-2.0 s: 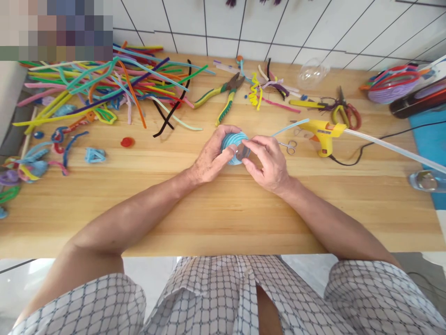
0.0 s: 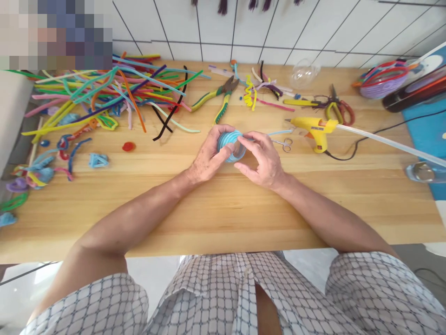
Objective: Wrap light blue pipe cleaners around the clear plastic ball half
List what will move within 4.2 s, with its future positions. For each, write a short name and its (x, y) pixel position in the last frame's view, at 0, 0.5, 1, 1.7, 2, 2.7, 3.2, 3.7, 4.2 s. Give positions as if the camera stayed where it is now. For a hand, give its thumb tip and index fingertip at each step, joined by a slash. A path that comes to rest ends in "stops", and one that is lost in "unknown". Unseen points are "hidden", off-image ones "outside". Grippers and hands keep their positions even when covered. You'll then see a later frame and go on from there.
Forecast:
clear plastic ball half wrapped in light blue pipe cleaner: (231, 146) (232, 146) (231, 148) (233, 151) (231, 153) stops
left hand: (233, 146)/(234, 132) (233, 146)/(231, 132) (165, 137)/(127, 81) (206, 156)/(203, 145) (203, 153)/(205, 149) (205, 153)/(196, 128) (165, 134)/(177, 168) (196, 157)/(190, 127) (189, 144)/(184, 149)
right hand: (235, 165)/(235, 138) (230, 163)/(232, 137) (229, 162)/(234, 138) (231, 162)/(236, 141) (230, 167)/(236, 145) stops

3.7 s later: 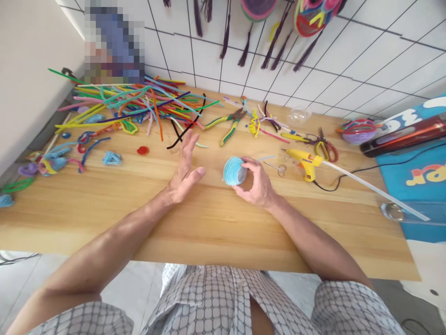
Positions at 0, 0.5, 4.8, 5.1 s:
left hand: (206, 169)/(203, 143) (201, 158)/(194, 160) unknown

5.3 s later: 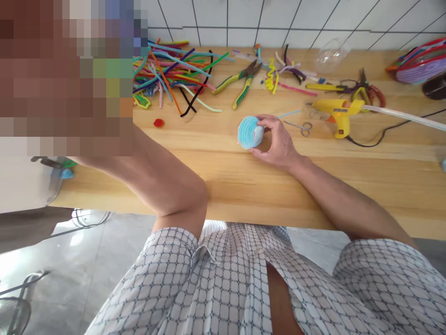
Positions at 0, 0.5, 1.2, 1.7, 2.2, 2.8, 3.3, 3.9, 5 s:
clear plastic ball half wrapped in light blue pipe cleaner: (250, 133) (250, 133) (249, 133) (249, 133) (249, 134) (252, 130) (252, 123) stops
right hand: (245, 152)/(254, 125) (246, 150)/(253, 125) (247, 151)/(253, 124) (245, 151)/(252, 124) (247, 152)/(253, 125) (248, 148)/(253, 124) (251, 143)/(256, 117) (253, 141)/(255, 115) (261, 137)/(259, 115)

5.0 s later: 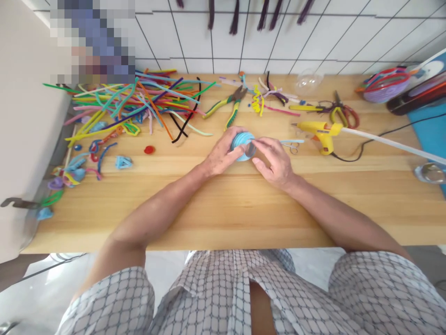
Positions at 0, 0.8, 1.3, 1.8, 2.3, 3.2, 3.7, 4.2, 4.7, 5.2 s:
clear plastic ball half wrapped in light blue pipe cleaner: (243, 146) (245, 147) (242, 149) (235, 151) (234, 148) (245, 155) (247, 160) (249, 162) (247, 164) (245, 160)
left hand: (248, 146)/(248, 133) (250, 150)/(248, 135) (214, 123)/(209, 134) (217, 140)/(211, 140) (238, 154)/(225, 132) (246, 167)/(245, 143) (251, 171)/(249, 146) (250, 174)/(249, 147) stops
right hand: (253, 159)/(250, 140) (242, 164)/(249, 141) (240, 160)/(246, 143) (245, 158)/(243, 146) (248, 156)/(251, 137) (257, 154)/(255, 150) (256, 155)/(259, 156) (257, 158)/(257, 156) (252, 163)/(256, 158) (253, 158)/(256, 160)

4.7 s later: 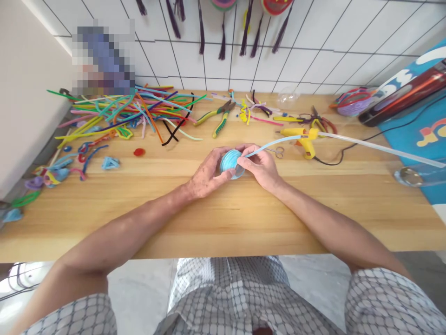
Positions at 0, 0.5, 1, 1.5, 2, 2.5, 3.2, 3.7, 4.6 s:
clear plastic ball half wrapped in light blue pipe cleaner: (232, 164) (230, 160) (232, 162) (233, 162) (232, 160) (231, 161) (228, 159) stops
yellow hot glue gun: (306, 139) (306, 139) (306, 139) (306, 139) (306, 139) (306, 139) (306, 139) (305, 133) (269, 148)
left hand: (234, 173)/(232, 151) (234, 173)/(233, 150) (234, 172)/(230, 152) (235, 174)/(230, 151) (235, 173)/(233, 149) (234, 171)/(229, 148) (230, 166)/(228, 147) (228, 164)/(231, 149) (230, 164)/(236, 141)
right hand: (235, 161)/(241, 159) (237, 156)/(241, 161) (240, 153)/(243, 156) (240, 151)/(243, 156) (240, 150)/(244, 156) (244, 149)/(245, 153) (283, 158)/(287, 156) (299, 141)/(303, 140) (258, 158)/(266, 160)

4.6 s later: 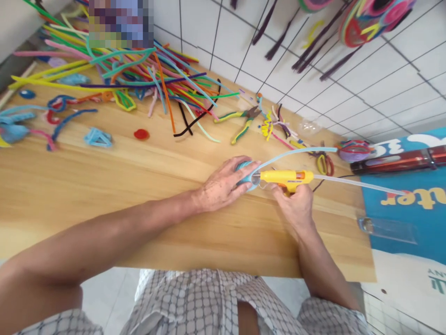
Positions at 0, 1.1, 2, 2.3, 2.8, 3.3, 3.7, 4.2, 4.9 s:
yellow hot glue gun: (289, 180) (293, 182) (294, 182) (295, 181) stops
right hand: (272, 183)/(277, 186) (277, 187)/(277, 181) (279, 187)/(280, 182) (280, 187)/(281, 182) stops

